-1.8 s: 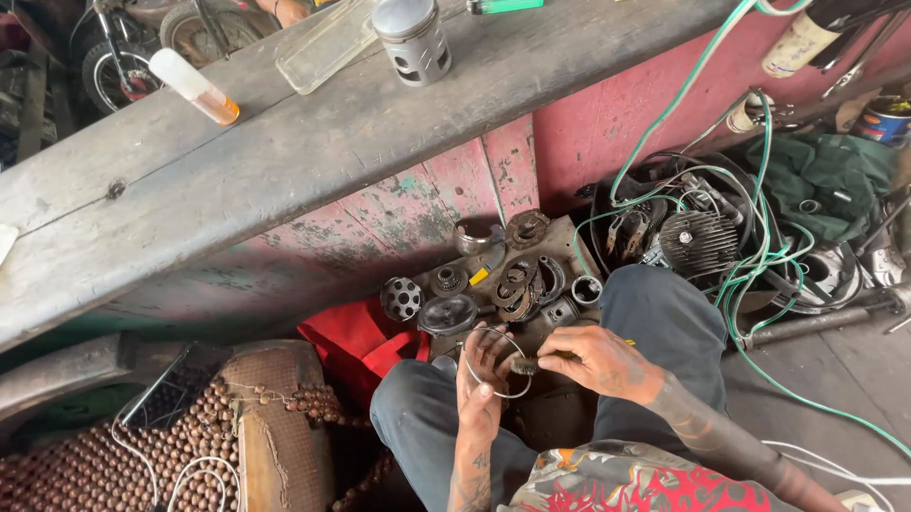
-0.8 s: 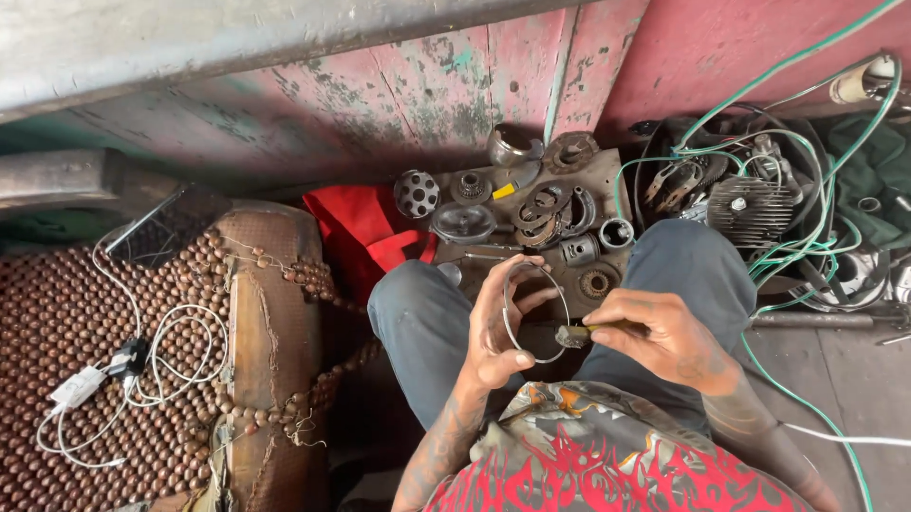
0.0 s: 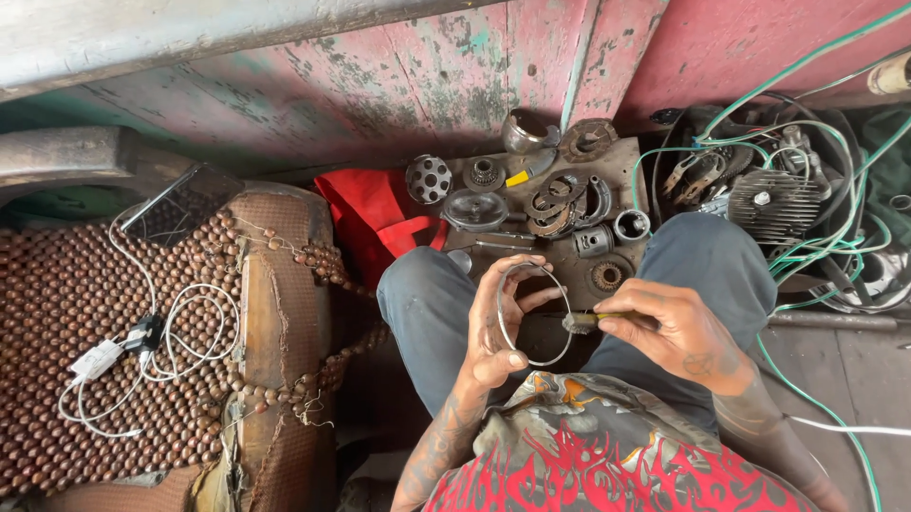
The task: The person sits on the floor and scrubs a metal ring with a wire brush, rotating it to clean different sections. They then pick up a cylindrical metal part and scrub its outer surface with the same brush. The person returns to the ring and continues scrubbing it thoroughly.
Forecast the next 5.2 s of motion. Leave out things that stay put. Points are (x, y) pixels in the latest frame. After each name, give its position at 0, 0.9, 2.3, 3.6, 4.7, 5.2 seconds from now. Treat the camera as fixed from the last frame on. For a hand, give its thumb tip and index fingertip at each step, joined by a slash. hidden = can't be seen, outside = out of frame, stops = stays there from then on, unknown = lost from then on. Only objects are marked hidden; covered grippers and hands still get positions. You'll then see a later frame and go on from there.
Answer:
thin metal piston ring: (534, 313) (568, 324) (567, 340) (567, 349) (525, 318) (513, 313)
yellow-handled wire brush: (615, 320) (615, 320) (600, 333) (596, 338) (622, 341) (624, 317)
left hand: (527, 365)/(518, 256) (572, 389)/(558, 267) (570, 398)/(565, 298) (562, 398)/(565, 305) (520, 377)/(498, 262) (530, 364)/(473, 274)
right hand: (605, 318)/(592, 318) (602, 320)/(588, 309) (583, 331)/(573, 316) (581, 338)/(573, 323) (602, 338)/(589, 331) (596, 320)/(584, 316)

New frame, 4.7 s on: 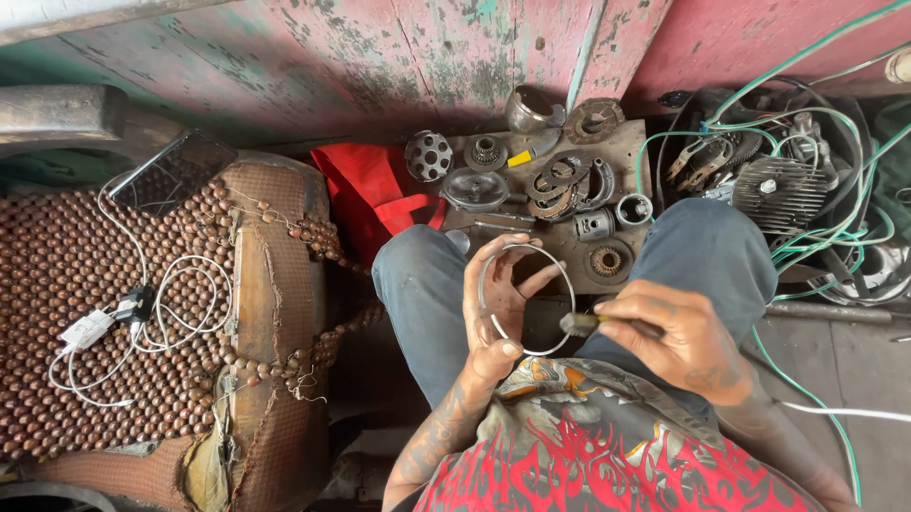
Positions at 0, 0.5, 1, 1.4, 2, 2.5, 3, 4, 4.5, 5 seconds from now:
thin metal piston ring: (527, 299) (515, 293) (496, 292) (497, 292) (483, 286) (489, 283) (534, 302) (578, 311) (574, 301) (583, 311)
yellow-handled wire brush: (623, 326) (626, 302) (595, 321) (591, 298) (585, 298) (582, 313) (622, 299) (662, 283) (677, 300) (685, 294)
left hand: (519, 358)/(501, 241) (530, 346)/(475, 252) (538, 353)/(448, 269) (537, 345)/(453, 267) (521, 337)/(439, 265) (518, 335)/(444, 257) (557, 365)/(479, 322) (499, 299)/(628, 295) (520, 297)/(621, 273) (532, 312)/(621, 293)
right hand: (603, 322)/(590, 315) (598, 304)/(586, 299) (577, 318)/(563, 312) (574, 297)/(563, 291) (570, 298)/(557, 291) (567, 314)/(552, 305) (634, 307)/(609, 280) (629, 284)/(621, 274) (671, 299)/(668, 293) (653, 287)/(652, 286)

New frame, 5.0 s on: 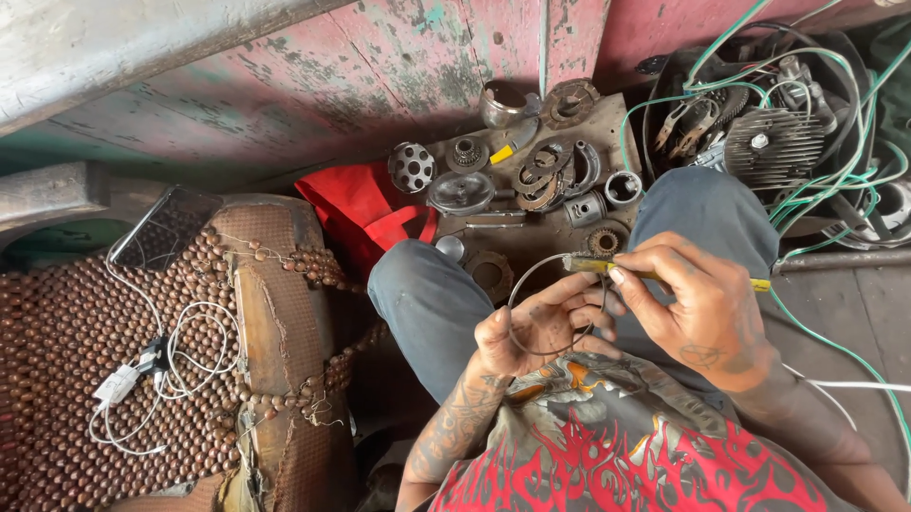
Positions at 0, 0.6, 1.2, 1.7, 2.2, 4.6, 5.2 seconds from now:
thin metal piston ring: (557, 303) (567, 307) (572, 317) (556, 308) (572, 307) hidden (510, 143)
yellow-handled wire brush: (655, 272) (663, 275) (659, 273) (644, 277) (635, 283) hidden (577, 123)
left hand: (505, 312)/(593, 279) (522, 314)/(614, 282) (527, 322)/(623, 283) (506, 316)/(605, 284) (531, 300)/(618, 299) (378, 256)/(390, 186) (466, 163)/(489, 100)
right hand: (622, 270)/(621, 268) (630, 270)/(632, 269) (624, 270)/(626, 269) (611, 277)/(609, 272) (592, 292)/(594, 283) unknown

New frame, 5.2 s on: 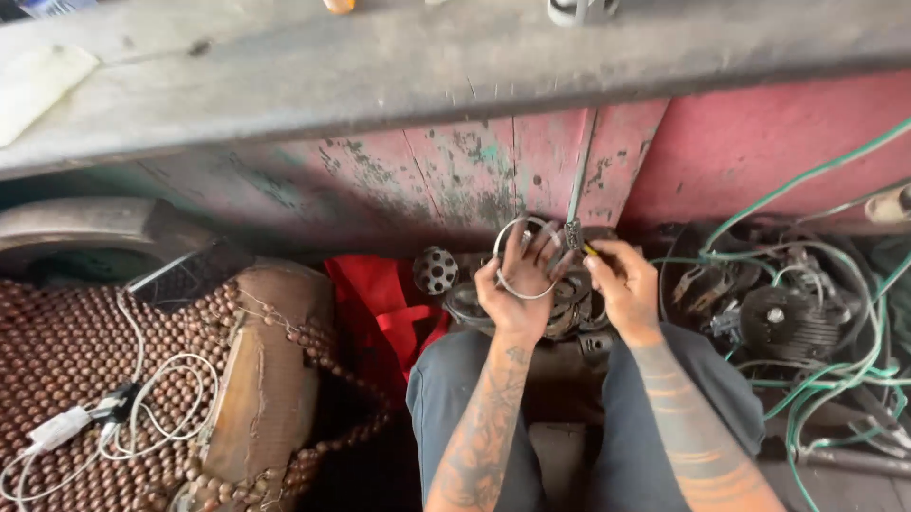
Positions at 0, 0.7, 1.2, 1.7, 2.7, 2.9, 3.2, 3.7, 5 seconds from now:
thin metal piston ring: (531, 257) (567, 282) (559, 299) (560, 301) (562, 298) (563, 293) (560, 290) (564, 296) (562, 300)
yellow-handled wire brush: (594, 253) (592, 269) (591, 289) (592, 292) (598, 293) (586, 304) (583, 308) (597, 300) (589, 296)
left hand: (489, 265)/(518, 219) (539, 269)/(579, 244) (536, 281)/(573, 258) (534, 282)/(574, 262) (529, 279)/(581, 267) (528, 276)/(581, 266) (520, 275)/(574, 264) (527, 275)/(583, 269) (518, 275)/(581, 266)
right hand: (591, 252)/(589, 242) (596, 268)/(592, 254) (588, 292)/(586, 278) (588, 298)/(587, 282) (594, 295)/(589, 278) (582, 304)/(578, 289) (577, 307)/(571, 293) (590, 301)/(584, 288) (587, 300)/(582, 287)

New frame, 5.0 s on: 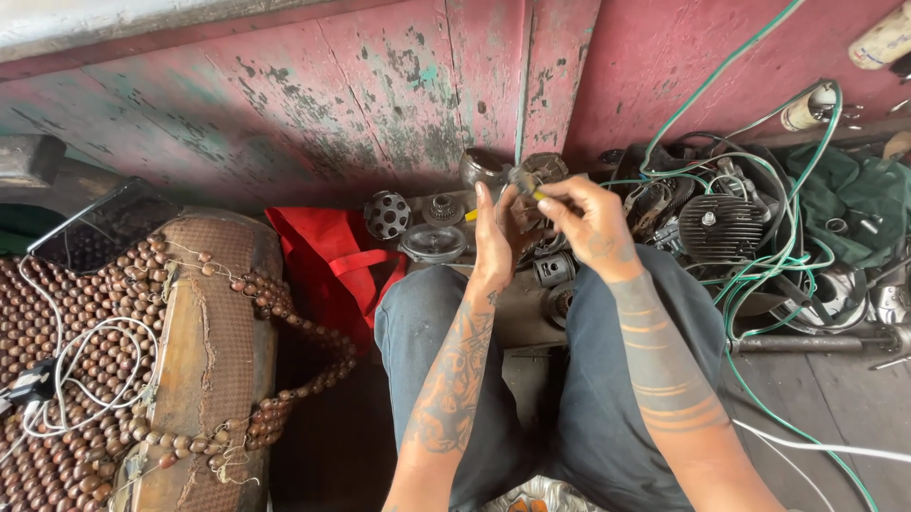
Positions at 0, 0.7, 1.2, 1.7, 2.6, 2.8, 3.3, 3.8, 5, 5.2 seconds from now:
yellow-handled wire brush: (544, 199) (550, 195) (534, 218) (551, 197) (541, 208) (542, 207) (542, 212) (550, 199) (537, 221) (553, 205)
left hand: (471, 188)/(534, 176) (471, 188)/(543, 188) (472, 186)/(549, 198) (474, 190)/(551, 203) (472, 186)/(552, 200) (477, 189)/(552, 203) (471, 188)/(550, 198) (483, 191)/(558, 206) (473, 186)/(544, 196) (479, 189)/(532, 202)

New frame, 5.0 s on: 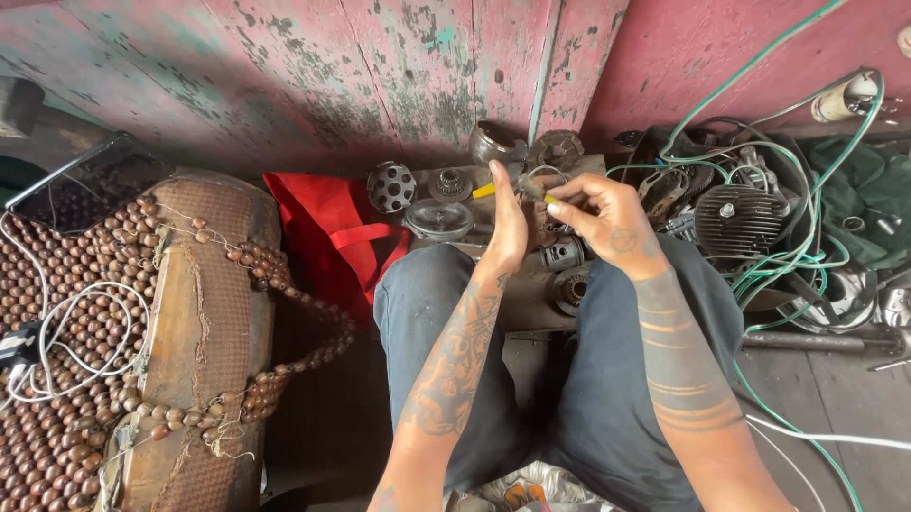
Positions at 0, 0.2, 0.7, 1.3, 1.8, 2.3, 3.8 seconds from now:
yellow-handled wire brush: (555, 203) (573, 186) (553, 209) (574, 179) (556, 196) (560, 194) (554, 186)
left hand: (488, 162)/(562, 176) (495, 165)/(547, 181) (492, 162)/(563, 174) (500, 165)/(567, 182) (497, 159)/(550, 181) (493, 165)/(572, 183) (500, 161)/(535, 171)
right hand: (550, 199)/(550, 188) (564, 192)/(567, 179) (552, 205)/(548, 196) (565, 185)/(568, 172) (550, 194)/(552, 183) (553, 197)/(555, 185) (549, 187)/(551, 175)

